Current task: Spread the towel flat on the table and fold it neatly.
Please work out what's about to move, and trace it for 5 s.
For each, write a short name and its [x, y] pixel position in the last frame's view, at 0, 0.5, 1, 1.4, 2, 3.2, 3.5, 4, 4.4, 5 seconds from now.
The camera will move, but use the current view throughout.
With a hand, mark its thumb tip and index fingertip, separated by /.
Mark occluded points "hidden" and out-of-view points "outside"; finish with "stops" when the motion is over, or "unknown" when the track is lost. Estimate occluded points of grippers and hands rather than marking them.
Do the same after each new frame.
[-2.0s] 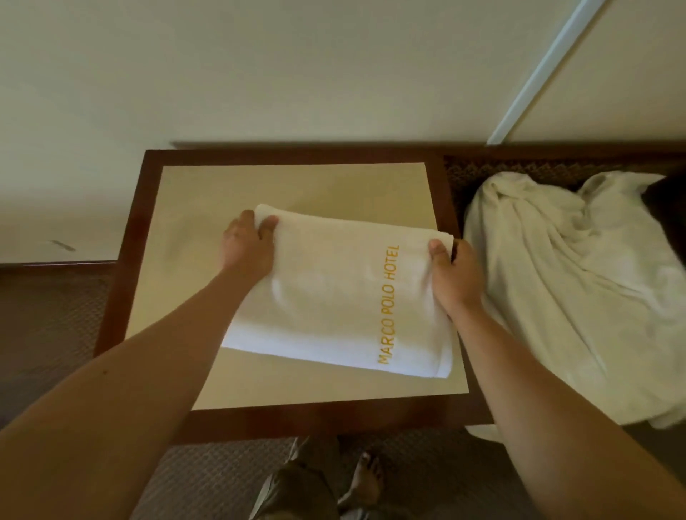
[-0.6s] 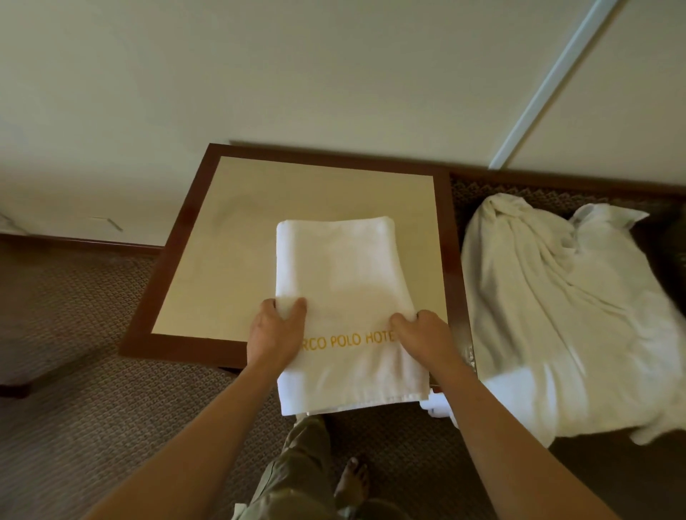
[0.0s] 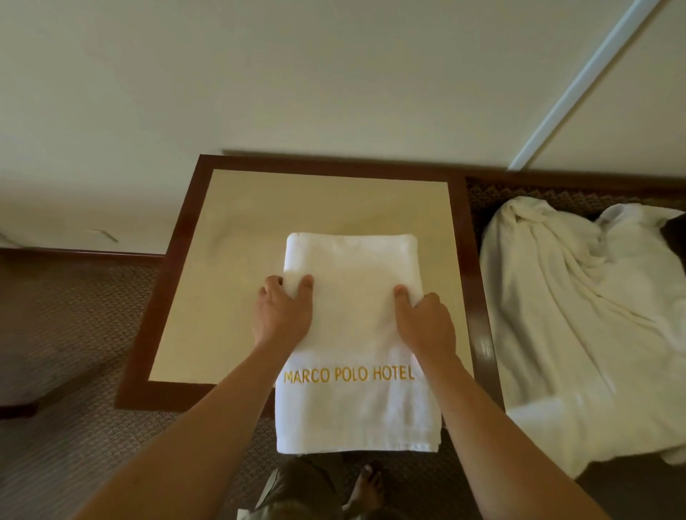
folded white towel with gold hotel lettering: [355, 338] [354, 313] [351, 309] [359, 313] [528, 438] outside outside outside outside outside
left hand: [305, 273]/[280, 282] [310, 223]/[295, 232] [313, 286]/[297, 285] [337, 287]/[318, 270] [526, 405]/[499, 360] outside outside outside outside outside
right hand: [401, 283]/[418, 303] [406, 241]/[415, 264] [376, 292]/[394, 307] [386, 308]/[393, 312] [595, 467]/[594, 457] outside outside outside outside outside

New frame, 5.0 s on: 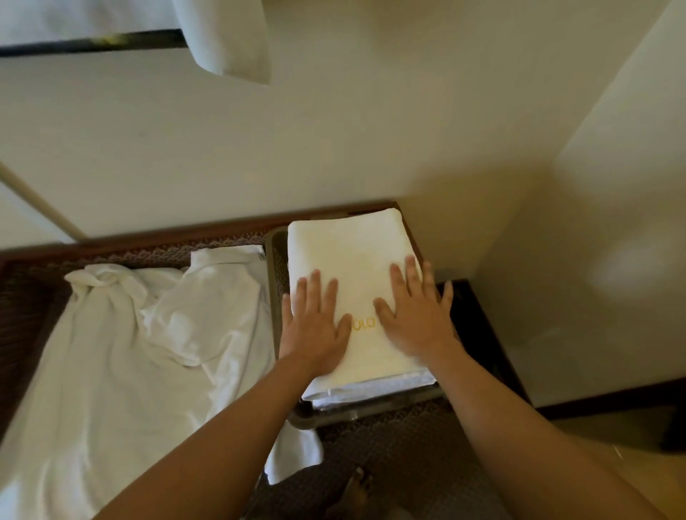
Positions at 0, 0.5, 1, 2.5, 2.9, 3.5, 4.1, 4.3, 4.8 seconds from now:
folded white towel with gold hotel lettering: [356, 295] outside stops
plain white towel: [161, 359] [161, 359] [161, 359] outside outside outside outside outside outside
left hand: [346, 310]/[329, 273] [271, 328]/[275, 312] [160, 303]/[162, 291] outside outside outside outside outside outside
right hand: [376, 296]/[397, 259] [288, 308]/[291, 275] [199, 321]/[200, 306] outside outside unknown

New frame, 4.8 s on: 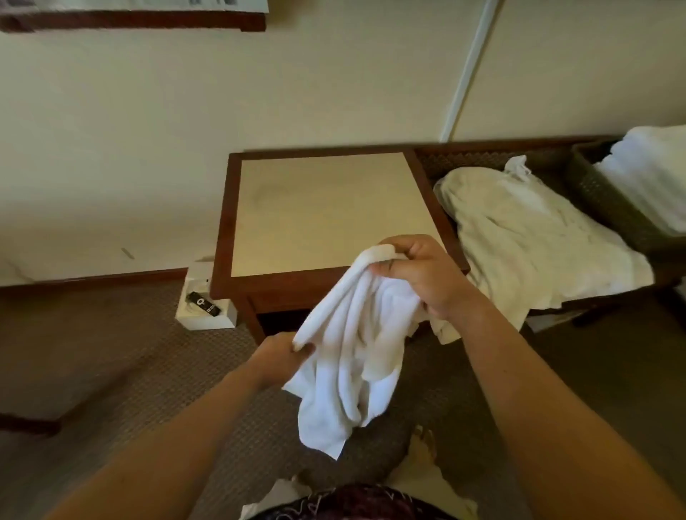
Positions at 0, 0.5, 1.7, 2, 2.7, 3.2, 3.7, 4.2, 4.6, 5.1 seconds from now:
plain white towel: [352, 343] [345, 373] [385, 370] [378, 378] [405, 348] [396, 365] [394, 373] [391, 379] [397, 371] [407, 369]
left hand: [311, 345]/[307, 357] [340, 340]/[348, 327] [374, 321]/[375, 304] [396, 334]/[404, 295] [348, 311]/[335, 321] [405, 325]/[416, 307] [405, 306]/[396, 322] [408, 313]/[404, 317] [401, 310]/[408, 304] [403, 315]/[405, 321]
right hand: [370, 264]/[363, 264] [364, 324]/[365, 330] [421, 307]/[420, 317] [394, 332]/[389, 326] [435, 300]/[431, 291] [423, 306]/[428, 291] [411, 298]/[407, 299] [406, 310]/[403, 304] [415, 307]/[417, 295] [434, 292]/[426, 277]

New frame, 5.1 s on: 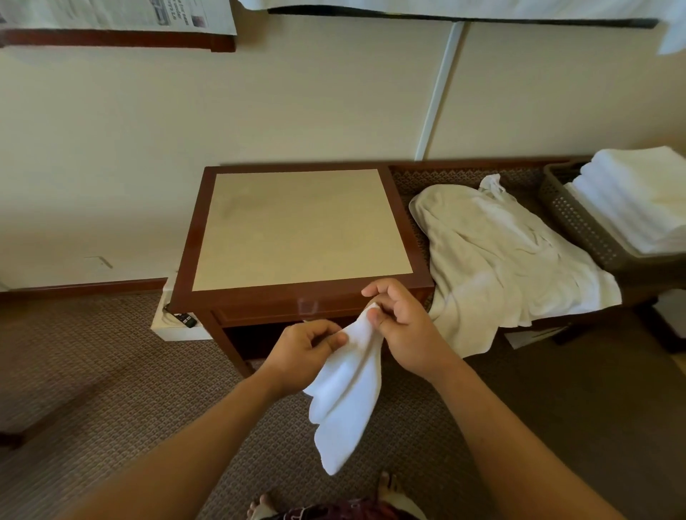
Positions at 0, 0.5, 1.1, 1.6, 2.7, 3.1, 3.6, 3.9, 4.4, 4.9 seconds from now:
plain white towel: [348, 388] [382, 383] [382, 361] [347, 383] [391, 346] [380, 362] [390, 371] [390, 351] [382, 356] [387, 357]
left hand: [345, 334]/[347, 340] [362, 344]/[368, 346] [332, 367]/[335, 382] [356, 341]/[342, 327] [340, 359]/[340, 366] [323, 383]/[326, 362] [345, 335]/[338, 298] [343, 313]/[349, 310] [292, 344]/[301, 335] [297, 357]/[302, 361]
right hand: [372, 312]/[363, 297] [389, 293]/[376, 282] [428, 258]/[414, 245] [367, 328]/[356, 331] [422, 299]/[427, 301] [420, 300]/[426, 305] [392, 324]/[405, 327] [408, 283]/[418, 262] [466, 221]/[461, 247] [445, 219]/[441, 245]

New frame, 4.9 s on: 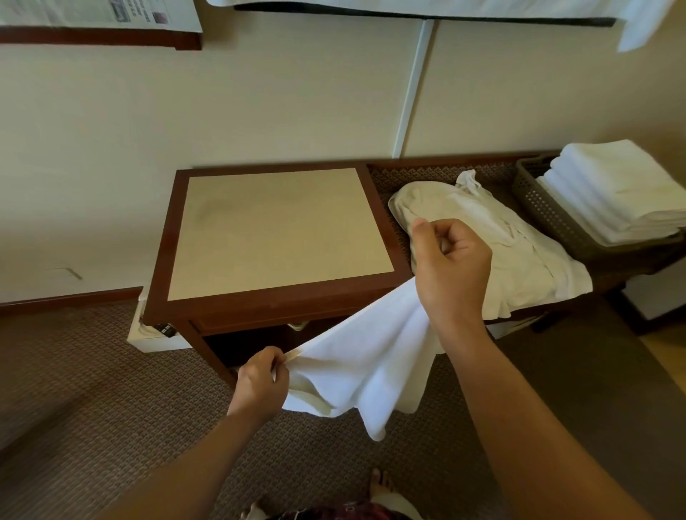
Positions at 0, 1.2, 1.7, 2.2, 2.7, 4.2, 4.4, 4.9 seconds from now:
plain white towel: [370, 359] [356, 346] [344, 322] [322, 242] [326, 210] [306, 211] [285, 220] [281, 221]
left hand: [279, 364]/[284, 368] [269, 316]/[254, 318] [293, 272]/[264, 290] [280, 173]/[258, 183] [295, 143]/[276, 150] [223, 186]/[221, 190] [183, 166]/[182, 171] [193, 172]/[183, 171]
right hand: [421, 219]/[418, 245] [440, 281]/[441, 270] [443, 268]/[442, 263] [414, 182]/[413, 181] [388, 150]/[388, 155] [271, 177]/[274, 168] stops

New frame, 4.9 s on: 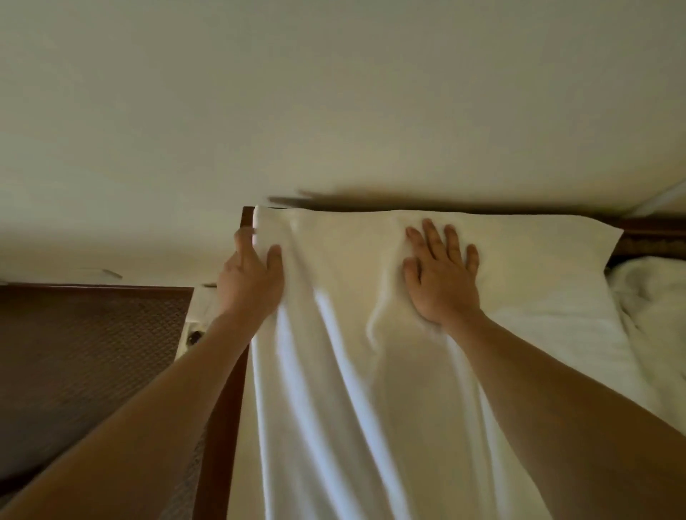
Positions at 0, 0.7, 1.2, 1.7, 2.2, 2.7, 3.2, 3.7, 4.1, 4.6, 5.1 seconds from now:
plain white towel: [429, 375] [438, 427] [446, 450] [441, 461] [467, 475] [450, 445] [429, 416] [415, 385] [406, 377] [404, 363] [419, 343]
left hand: [274, 245]/[256, 232] [226, 474]/[200, 450] outside/[321, 511] outside/[466, 504] outside outside/[240, 472] [341, 399]/[321, 346] [369, 314]/[366, 273] [303, 257]/[282, 225] [312, 250]/[287, 218] [482, 257]/[465, 225]
right hand: [414, 258]/[415, 228] [464, 476]/[477, 419] outside/[493, 504] outside outside outside/[651, 480] [455, 415]/[454, 370] [382, 336]/[384, 297] [441, 293]/[457, 265] [524, 255]/[541, 234] [619, 240]/[607, 254]

